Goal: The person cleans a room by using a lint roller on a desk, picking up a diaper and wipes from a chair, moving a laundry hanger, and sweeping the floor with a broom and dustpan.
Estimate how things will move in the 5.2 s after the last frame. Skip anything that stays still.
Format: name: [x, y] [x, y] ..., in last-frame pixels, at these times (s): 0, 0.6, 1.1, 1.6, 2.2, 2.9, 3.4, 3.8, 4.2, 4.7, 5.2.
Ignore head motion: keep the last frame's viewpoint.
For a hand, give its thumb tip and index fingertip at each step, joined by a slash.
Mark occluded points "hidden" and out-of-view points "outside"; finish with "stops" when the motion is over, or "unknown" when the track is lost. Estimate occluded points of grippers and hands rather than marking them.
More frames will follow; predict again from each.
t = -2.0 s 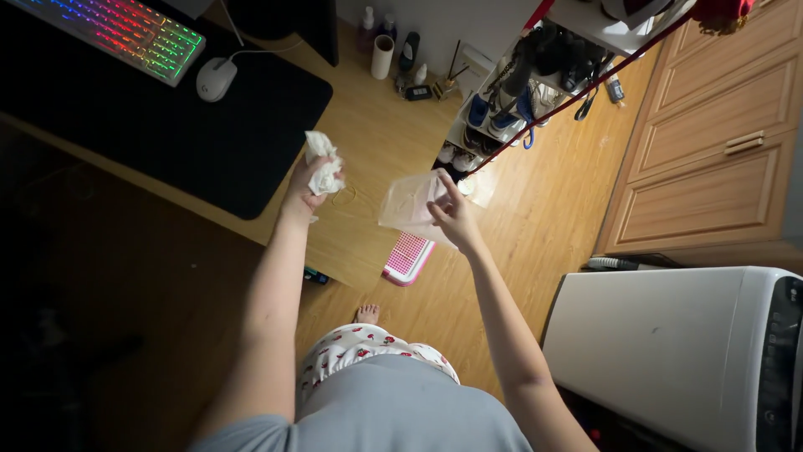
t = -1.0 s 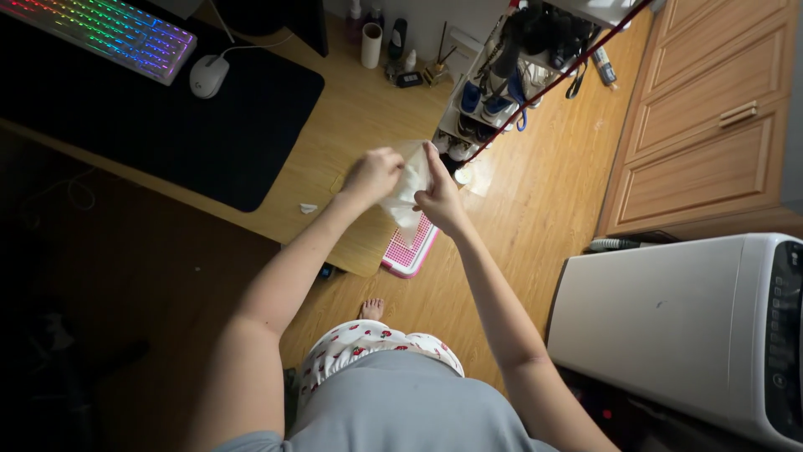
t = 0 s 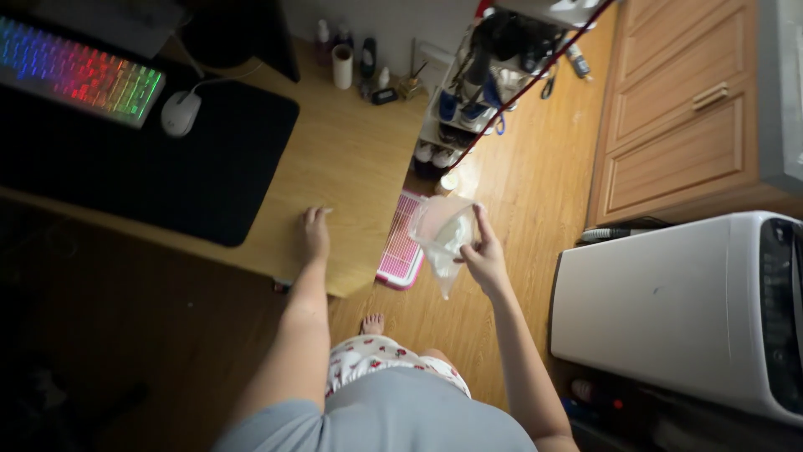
clear plastic bag: [442, 235] [486, 233] [604, 265] [744, 257] [702, 174] [759, 131] [766, 143] [769, 153] [789, 137] [732, 146] [759, 105]
crumpled white tissue: hidden hidden outside outside outside [800, 191] outside outside hidden hidden hidden
left hand: [324, 216]/[327, 207] [489, 218]/[495, 211] [596, 249]/[597, 242] [700, 235]/[722, 230] [686, 161]/[702, 154] [737, 120]/[752, 111] [748, 130]/[760, 124] [758, 140]/[771, 133] [781, 133]/outside [722, 121]/[739, 115] [759, 83]/[778, 77]
right hand: [463, 246]/[481, 203] [494, 242]/[518, 196] [630, 282]/[663, 240] [750, 278]/[783, 240] [787, 202]/[798, 200] [779, 195]/[788, 193] [798, 220]/outside outside [797, 151]/outside [749, 167]/[746, 156] [765, 130]/[768, 127]

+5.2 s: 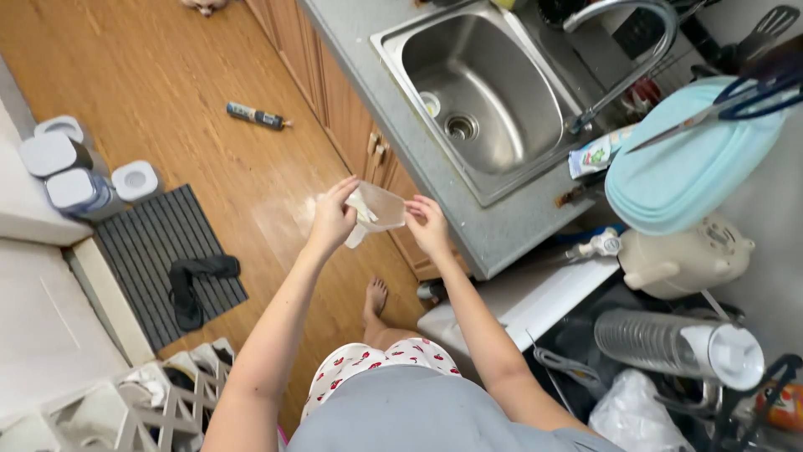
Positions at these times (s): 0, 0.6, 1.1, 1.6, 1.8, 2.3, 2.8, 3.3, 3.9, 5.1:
clear plastic bag: [373, 211] [439, 93] [527, 166] [548, 209] stops
coiled grey cable: [567, 367] [567, 367] [567, 367] [567, 367] [567, 367] [567, 367] [589, 376] [601, 364] hidden hidden
left hand: [345, 206]/[356, 181] [443, 63]/[484, 46] [478, 171]/[499, 151] [470, 243]/[492, 194] [457, 258]/[479, 219] [497, 351]/[521, 347] [573, 382]/[587, 367] [593, 385]/[597, 358] outside outside
right hand: [407, 213]/[407, 202] [436, 194]/[434, 186] [492, 244]/[492, 235] [485, 282]/[487, 272] [471, 309]/[476, 300] [516, 388]/[522, 380] [581, 438]/[583, 427] [576, 447]/[579, 434] outside outside

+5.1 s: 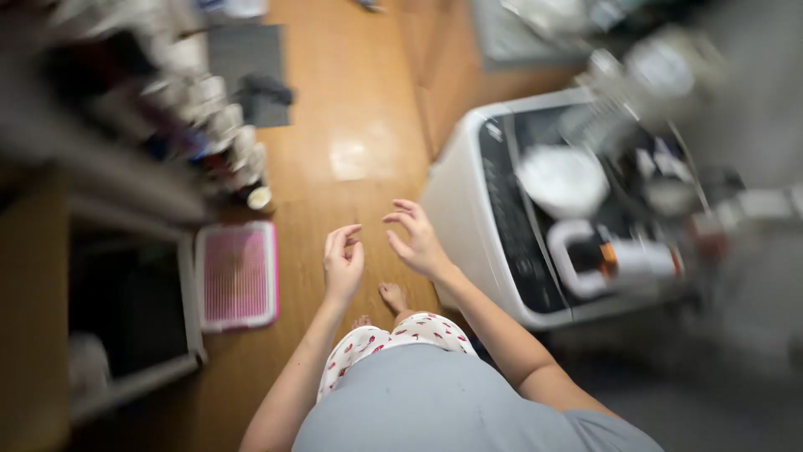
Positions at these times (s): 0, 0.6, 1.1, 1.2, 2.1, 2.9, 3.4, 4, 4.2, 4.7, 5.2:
clear pitcher with green lid: [778, 237] [778, 237] [778, 237] [778, 237] outside outside hidden hidden hidden hidden hidden
left hand: [357, 247]/[357, 232] [517, 293]/[526, 285] [543, 290]/[551, 281] [546, 290]/[552, 280] [531, 284]/[536, 274] [424, 287]/[415, 264] outside outside outside outside outside
right hand: [391, 237]/[388, 223] [704, 287]/[739, 287] [725, 277]/[752, 273] [741, 275]/[769, 274] outside [584, 230]/[636, 215] [269, 443]/[267, 447] outside outside outside outside

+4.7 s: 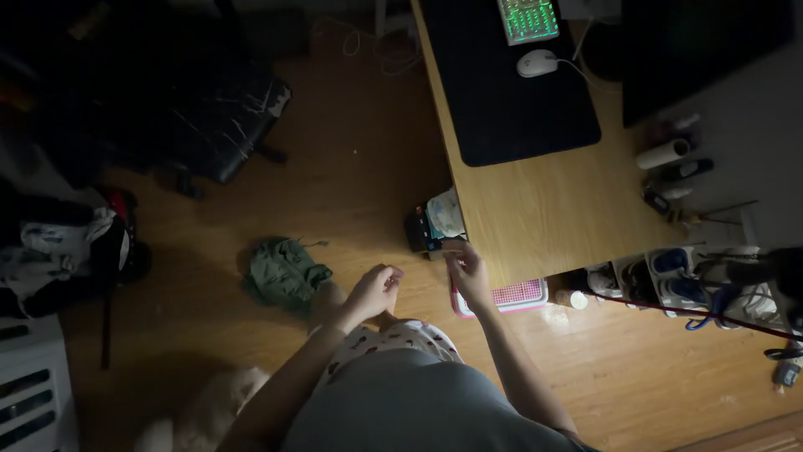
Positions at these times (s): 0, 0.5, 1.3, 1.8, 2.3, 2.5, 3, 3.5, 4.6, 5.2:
olive green shorts: [285, 275] [285, 275] [285, 275] [285, 275] [338, 197] [342, 187] [336, 185] [338, 204] [399, 273] [331, 270]
left hand: [397, 281]/[400, 276] [360, 246]/[363, 242] [304, 223]/[307, 221] [333, 237]/[338, 236] [358, 211]/[366, 208] [356, 214]/[361, 213] [353, 220]/[362, 218] [316, 232]/[332, 181] [409, 193]/[414, 193] [365, 207]/[377, 203]
right hand: [448, 256]/[446, 248] [417, 245]/[422, 234] [354, 255]/[357, 248] [345, 236]/[356, 247] [349, 216]/[360, 217] [367, 214]/[363, 220] [353, 201]/[354, 206] [343, 201]/[346, 205] [430, 366]/[440, 361] [364, 373]/[371, 386]

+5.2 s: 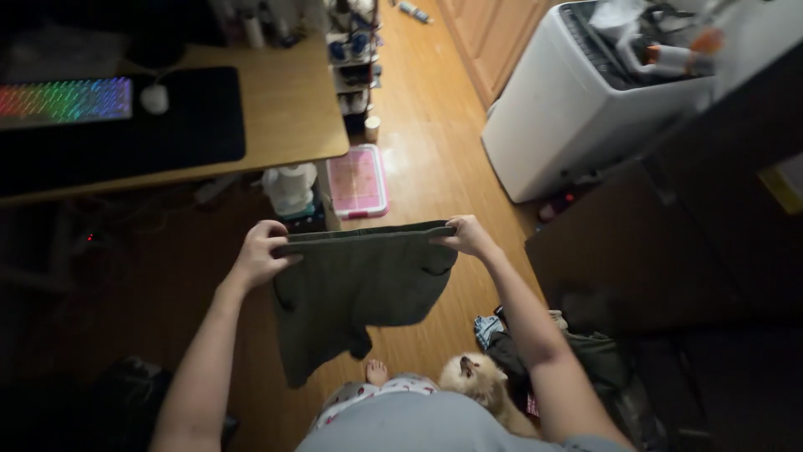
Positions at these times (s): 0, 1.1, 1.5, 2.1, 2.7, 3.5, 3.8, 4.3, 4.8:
olive green shorts: [358, 289] [537, 137] [482, 30] outside outside outside hidden hidden hidden
left hand: [295, 257]/[291, 246] [479, 159]/[476, 148] [437, 46]/[435, 31] [431, 25]/[430, 5] outside outside outside outside [626, 44]/[638, 41]
right hand: [435, 241]/[445, 236] [460, 232]/[482, 210] [458, 128]/[461, 113] [473, 16]/outside outside outside outside [585, 24]/[583, 23] [658, 87]/[655, 86]

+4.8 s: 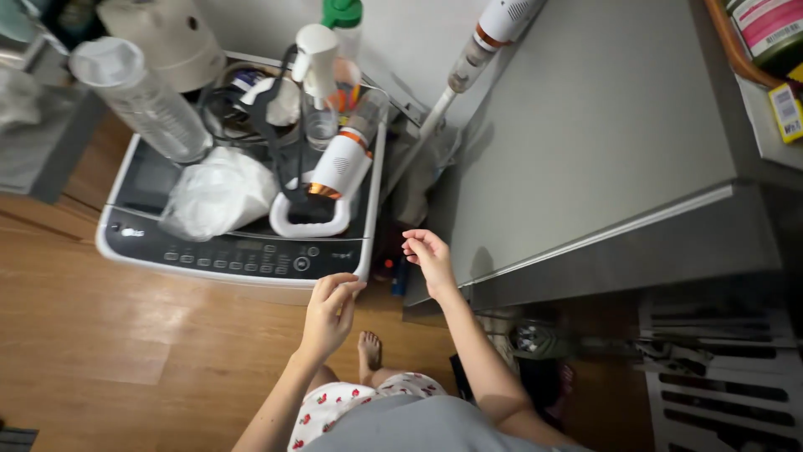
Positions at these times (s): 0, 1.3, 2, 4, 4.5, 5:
left hand: [351, 296]/[361, 285] [353, 218]/[365, 200] [361, 214]/[370, 195] unknown
right hand: [411, 239]/[404, 236] [391, 98]/[389, 90] [410, 51]/[412, 36] [391, 113]/[401, 104] [388, 113]/[393, 111] [398, 58]/[402, 50]

